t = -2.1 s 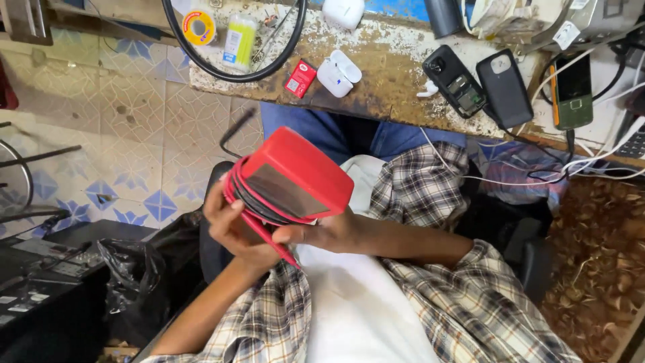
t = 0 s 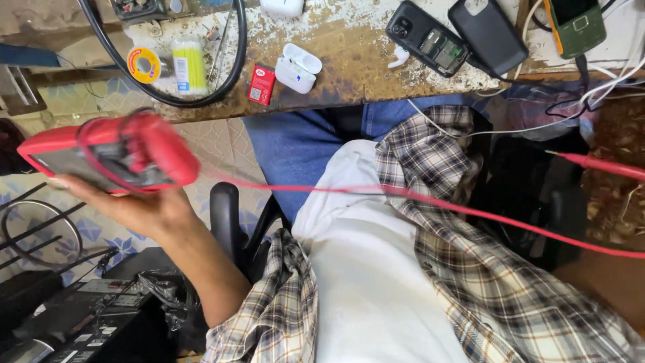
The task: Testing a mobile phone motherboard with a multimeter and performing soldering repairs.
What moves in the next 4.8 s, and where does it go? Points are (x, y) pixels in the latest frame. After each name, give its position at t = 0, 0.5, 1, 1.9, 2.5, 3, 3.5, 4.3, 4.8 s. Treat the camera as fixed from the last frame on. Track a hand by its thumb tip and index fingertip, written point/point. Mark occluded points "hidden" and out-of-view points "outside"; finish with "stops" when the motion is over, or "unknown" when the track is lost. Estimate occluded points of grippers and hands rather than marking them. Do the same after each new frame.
red digital multimeter: (109, 153) (178, 153) (288, 172) (292, 171) (291, 172) (286, 172) stops
red test probe with lead: (603, 165) (508, 172) (479, 174) (391, 152) (390, 147) (390, 143) (397, 147) (382, 143) (384, 144)
black test probe with lead: hidden hidden (483, 182) (398, 160) (398, 154) (400, 151) (404, 155) (393, 151) (393, 151)
left hand: (78, 186)/(73, 153) (122, 160)/(131, 149) (269, 151)/(262, 143) (273, 178)/(249, 154) (270, 177)/(251, 155) (261, 175)/(247, 163) (277, 180)/(294, 181) (294, 193)/(288, 183) (295, 185)/(285, 182)

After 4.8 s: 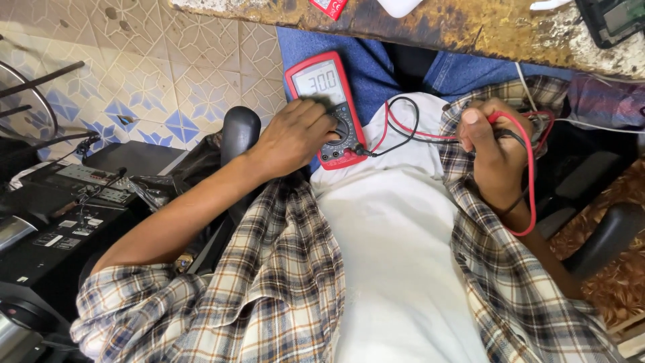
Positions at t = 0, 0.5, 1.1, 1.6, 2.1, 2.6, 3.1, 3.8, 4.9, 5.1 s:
red test probe with lead: (484, 120) (497, 119) (436, 189) (241, 65) (208, 54) (206, 42) (223, 44) (258, 53) (259, 61) (260, 60)
black test probe with lead: (494, 133) (504, 134) (451, 218) (387, 113) (364, 45) (353, 32) (371, 52) (372, 33) (415, 59) (422, 82)
small red phone battery: (329, 6) (329, 6) (329, 6) (329, 6) outside outside (326, 34) (337, 24) (311, 23) (312, 25)
left hand: (341, 136)/(328, 129) (346, 144)/(330, 131) (428, 164)/(428, 146) (264, 67)/(261, 50) (207, 28)/outside (220, 7)/outside (255, 22)/outside (304, 39)/(295, 14) (305, 39)/(302, 32) (310, 40)/(306, 32)
right hand: (470, 108)/(473, 139) (485, 109)/(476, 143) (422, 209)/(391, 148) (365, 82)/(361, 54) (346, 26)/outside (338, 33)/outside (327, 39)/(345, 35) (364, 29)/(344, 2) (386, 39)/(363, 14) (468, 96)/(432, 33)

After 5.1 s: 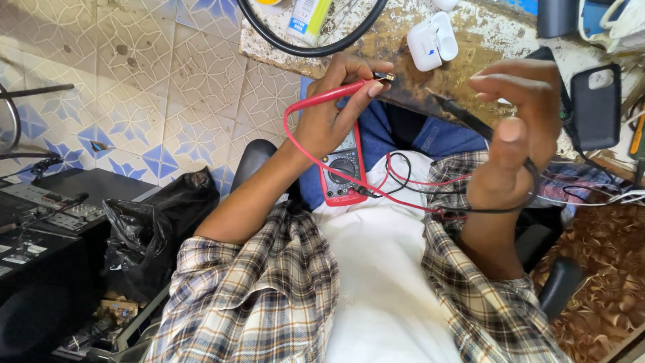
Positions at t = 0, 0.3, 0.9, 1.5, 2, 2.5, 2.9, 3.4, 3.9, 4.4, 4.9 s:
red test probe with lead: (333, 95) (336, 95) (361, 80) (372, 68) (369, 62) (371, 64) (372, 67) (372, 69) (369, 73) (378, 74) (377, 63)
black test probe with lead: (466, 116) (466, 104) (466, 80) (476, 74) (465, 73) (459, 76) (458, 77) (459, 78) (449, 87) (624, 156) (568, 123)
small red phone battery: (383, 77) (385, 78) (395, 80) hidden hidden hidden hidden hidden (399, 78) (403, 68) (395, 73)
left hand: (377, 86)/(370, 82) (379, 87)/(372, 84) (393, 77)/(382, 83) (403, 67)/(388, 72) (401, 64)/(386, 72) (403, 66)/(386, 74) (405, 67)/(389, 75) (406, 67)/(391, 75) (409, 76)/(400, 80) (413, 84)/(398, 93) (413, 89)/(400, 93)
right hand: (505, 121)/(468, 91) (498, 118)/(452, 92) (447, 79)/(440, 72) (450, 69)/(441, 67) (440, 69)/(434, 70) (435, 66)/(432, 70) (432, 67)/(432, 72) (432, 69)/(430, 71) (434, 77)/(433, 73) (618, 144)/(589, 144) (540, 129)/(591, 104)

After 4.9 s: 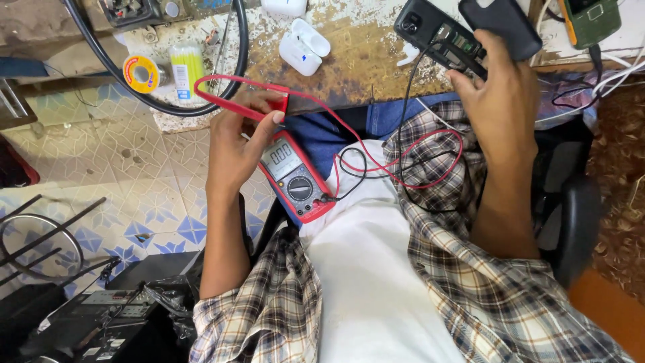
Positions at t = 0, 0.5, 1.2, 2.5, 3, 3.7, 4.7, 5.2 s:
red test probe with lead: (237, 109) (257, 105) (348, 144) (411, 105) (441, 119) (438, 113) stops
black test probe with lead: (468, 61) (465, 73) (444, 76) (546, 40) (489, 21) (499, 27) (494, 31) (490, 37)
black phone with open back: (438, 35) (433, 47) (421, 54) (422, 60) (421, 56) stops
left hand: (280, 113)/(277, 119) (272, 104)/(275, 109) (369, 129)/(381, 110) (429, 94)/(437, 74) (450, 101)/(454, 84) (449, 93)/(452, 81) stops
right hand: (448, 77)/(477, 34) (444, 78)/(470, 46) (432, 88)/(453, 39) (529, 38)/(492, 33) (464, 36)/(460, 47) (469, 46)/(463, 49) (468, 48)/(461, 57) (468, 51)/(462, 57)

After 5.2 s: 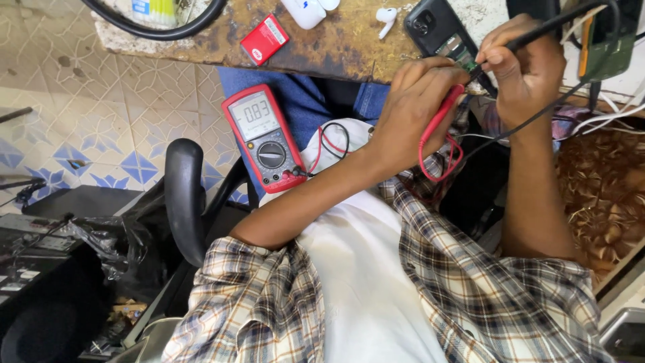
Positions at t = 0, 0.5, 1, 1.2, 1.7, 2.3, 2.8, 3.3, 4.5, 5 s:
red test probe with lead: (443, 111) (444, 108) (445, 108) (446, 103) (445, 87) stops
black test probe with lead: (524, 40) (519, 40) (519, 41) (520, 42) (521, 43) (524, 42) (525, 41) (520, 44) (515, 46) (512, 47)
left hand: (457, 95)/(465, 82) (455, 94)/(461, 80) (456, 92)/(463, 79) (452, 97)/(460, 82) (458, 84)/(465, 83) (452, 87)/(469, 82) (455, 84)/(471, 82) (452, 86)/(470, 78) (447, 91)/(465, 85) (468, 80)/(471, 81)

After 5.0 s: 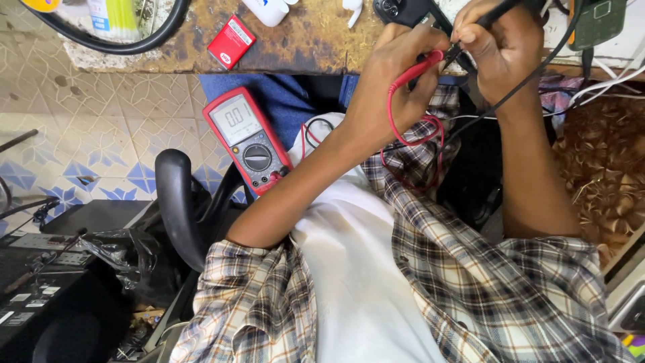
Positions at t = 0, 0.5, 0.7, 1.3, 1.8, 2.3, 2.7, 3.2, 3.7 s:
red test probe with lead: (418, 70) (419, 70) (419, 70) (418, 71) (418, 70) (417, 71) (417, 74) (394, 156) (370, 151)
black test probe with lead: (487, 19) (492, 16) (493, 16) (489, 18) (493, 15) (494, 14) (507, 32) (369, 164) (375, 150)
black phone with open back: (413, 17) (414, 17) (414, 17) (412, 17) (414, 16) (412, 15) (420, 15) (433, 20) (433, 20)
left hand: (437, 61)/(441, 62) (437, 61)/(441, 63) (435, 64)/(442, 61) (431, 66)/(442, 60) (427, 69)/(442, 57) (421, 71)/(434, 63) (443, 69)/(452, 61) (411, 181)/(419, 145) (351, 142)/(392, 137)
right hand: (468, 25)/(461, 35) (475, 23)/(463, 32) (474, 26)/(461, 36) (471, 26)/(461, 37) (476, 25)/(469, 28) (470, 22)/(466, 26) (479, 37)/(471, 29) (384, 186)/(390, 164) (488, 50)/(511, 50)

